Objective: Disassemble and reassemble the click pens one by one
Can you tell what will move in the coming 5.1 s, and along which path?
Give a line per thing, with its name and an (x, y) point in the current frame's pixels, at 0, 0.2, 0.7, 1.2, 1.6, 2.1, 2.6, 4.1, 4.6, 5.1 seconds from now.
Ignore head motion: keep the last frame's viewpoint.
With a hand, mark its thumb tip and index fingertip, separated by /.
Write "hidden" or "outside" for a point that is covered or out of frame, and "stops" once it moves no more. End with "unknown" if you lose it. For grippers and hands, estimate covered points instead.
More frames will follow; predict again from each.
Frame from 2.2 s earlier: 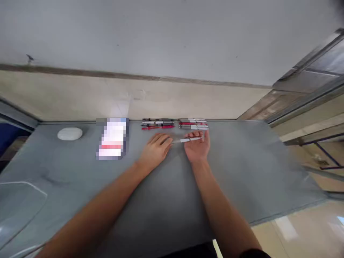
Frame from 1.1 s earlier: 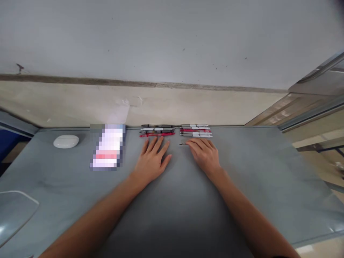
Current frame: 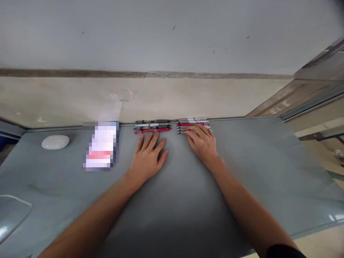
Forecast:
red click pen (front grip section): (147, 131) (147, 131) (147, 131) (147, 131) (152, 131) (155, 130) (160, 142) (167, 159) (168, 162) (169, 162)
red pen upper barrel: (163, 130) (163, 130) (163, 130) (163, 130) (163, 130) (164, 129) (171, 133) (178, 142) (181, 144) (182, 144)
left hand: (165, 152)/(166, 140) (165, 151)/(166, 139) (164, 151)/(164, 139) (163, 150)/(164, 139) (154, 134)/(158, 129) (155, 133)/(157, 132) (163, 142)/(166, 141) (176, 154)/(175, 155) (177, 155)/(177, 161) (178, 158)/(178, 157)
right hand: (191, 133)/(184, 133) (190, 134)/(184, 132) (178, 148)/(173, 143) (172, 154)/(168, 145) (173, 154)/(169, 147) (174, 154)/(169, 146) (173, 159)/(167, 154) (181, 136)/(186, 137) (182, 137)/(185, 136) (185, 137)/(189, 137)

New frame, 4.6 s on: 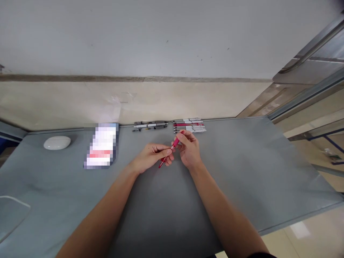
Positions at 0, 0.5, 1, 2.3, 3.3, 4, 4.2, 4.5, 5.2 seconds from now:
left hand: (173, 151)/(174, 157) (174, 153)/(175, 154) (171, 150)/(174, 149) (172, 152)/(174, 151) (173, 154)/(173, 154) (174, 153)/(174, 153) (175, 153)/(172, 162) (173, 150)/(174, 156) (173, 151)/(174, 151)
right hand: (177, 134)/(180, 134) (180, 134)/(184, 135) (180, 133)/(184, 134) (179, 134)/(183, 135) (178, 137)/(183, 137) (179, 136)/(186, 139) (178, 138)/(186, 140) (180, 136)/(186, 139) (181, 134)/(185, 135)

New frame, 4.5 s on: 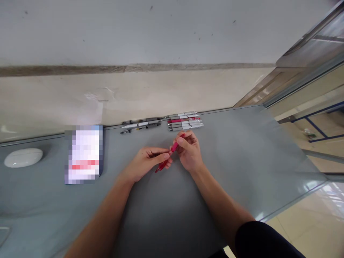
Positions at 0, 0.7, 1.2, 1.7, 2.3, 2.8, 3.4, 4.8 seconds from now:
left hand: (170, 155)/(172, 159) (170, 155)/(171, 153) (168, 156)/(171, 157) (168, 158)/(173, 165) (170, 156)/(172, 160) (172, 156)/(172, 151) stops
right hand: (177, 139)/(184, 140) (179, 136)/(183, 136) (178, 137)/(183, 137) (176, 139)/(180, 138) (179, 136)/(179, 134) (180, 133)/(183, 133) stops

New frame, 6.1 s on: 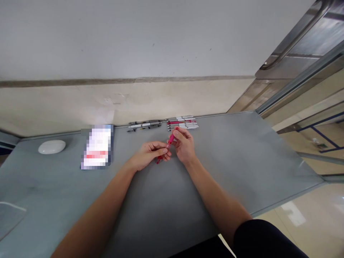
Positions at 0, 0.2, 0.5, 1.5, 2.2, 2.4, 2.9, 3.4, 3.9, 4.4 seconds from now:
red click pen (front grip section): (161, 156) (162, 158) (163, 154) (161, 157) (160, 156) (160, 155) (159, 156) (156, 150) (154, 148) (154, 148)
red pen upper barrel: (172, 138) (171, 139) (173, 136) (172, 137) (173, 135) (174, 133) (187, 125) (167, 129) stops
red ink refill: hidden hidden hidden hidden hidden hidden (169, 142) (156, 133) stops
left hand: (168, 150)/(169, 150) (168, 151)/(170, 151) (169, 150)/(170, 146) (168, 149)/(169, 150) (169, 148)/(170, 149) (167, 147)/(171, 147) (166, 148)/(169, 148) (157, 141)/(159, 138) stops
right hand: (174, 132)/(176, 130) (174, 132)/(174, 129) (175, 129)/(177, 128) (174, 131)/(175, 129) (176, 129)/(177, 127) (178, 128)/(178, 125) (193, 120)/(194, 119) (167, 130)/(166, 128) (167, 135)/(161, 136) (165, 137)/(163, 138)

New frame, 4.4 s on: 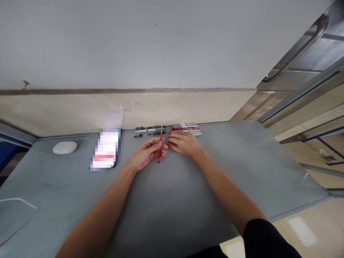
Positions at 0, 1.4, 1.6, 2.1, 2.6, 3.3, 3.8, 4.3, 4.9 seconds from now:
red click pen (front grip section): (160, 153) (164, 158) (165, 157) (167, 157) (159, 156) (158, 151) (159, 152) (162, 153) (164, 155)
red ink refill: (161, 136) (175, 148) (176, 148) (179, 145) (183, 144) (178, 150) (178, 150) stops
left hand: (162, 145)/(164, 141) (173, 152)/(173, 155) (173, 152)/(174, 155) (174, 154)/(175, 154) (161, 146)/(162, 144) (156, 146)/(157, 142) (156, 146)/(157, 143) (162, 148)/(161, 144) (165, 149)/(163, 146)
right hand: (170, 143)/(167, 144) (180, 143)/(181, 141) (179, 144)/(181, 141) (185, 141)/(184, 138) (193, 133)/(192, 130) (184, 140)/(181, 137) (183, 141)/(180, 137) (181, 141)/(178, 138) (179, 142)/(178, 139)

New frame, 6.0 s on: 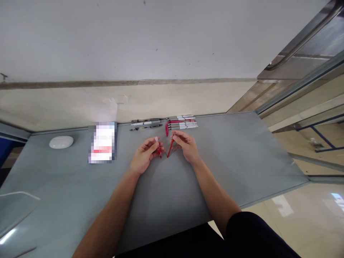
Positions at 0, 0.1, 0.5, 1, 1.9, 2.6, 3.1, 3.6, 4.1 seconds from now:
red ink refill: (171, 145) (171, 145) (176, 144) (179, 144) (177, 141) (173, 143) (172, 141) (172, 141) (172, 144)
left hand: (159, 143)/(159, 140) (159, 143)/(159, 139) (155, 142)/(156, 138) (153, 140)/(154, 136) (154, 141)/(154, 137) (153, 141)/(154, 137) (152, 141)/(152, 136) (152, 142)/(152, 138) (151, 143)/(151, 139)
right hand: (174, 137)/(172, 133) (174, 137)/(172, 132) (177, 135)/(173, 130) (180, 134)/(177, 129) (180, 131)/(179, 127) (177, 132)/(176, 128) stops

